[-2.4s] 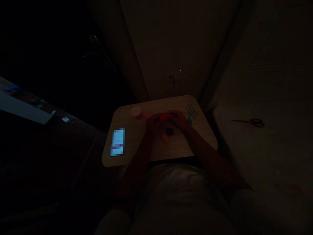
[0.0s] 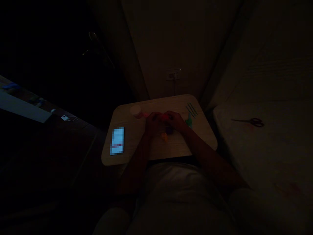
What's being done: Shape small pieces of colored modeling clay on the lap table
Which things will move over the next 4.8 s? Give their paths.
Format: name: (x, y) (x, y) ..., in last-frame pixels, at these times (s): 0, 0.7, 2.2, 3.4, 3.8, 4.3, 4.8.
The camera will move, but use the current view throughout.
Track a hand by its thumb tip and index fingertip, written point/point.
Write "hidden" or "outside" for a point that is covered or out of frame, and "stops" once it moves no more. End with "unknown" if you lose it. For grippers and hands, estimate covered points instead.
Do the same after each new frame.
left hand: (161, 115)/(161, 116) (164, 116)/(163, 120) (160, 113)/(158, 113) (163, 115)/(163, 119) (165, 118)/(165, 118) (165, 120)/(163, 123) (165, 117)/(163, 117)

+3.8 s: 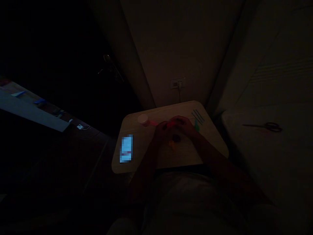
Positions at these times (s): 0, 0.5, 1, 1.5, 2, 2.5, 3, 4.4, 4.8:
right hand: (173, 124)/(172, 121) (171, 125)/(171, 126) (172, 124)/(172, 123) (170, 124)/(168, 122) (171, 124)/(170, 124) (170, 124)/(171, 127) (170, 125)/(172, 128) (170, 125)/(170, 119) (170, 126)/(170, 122)

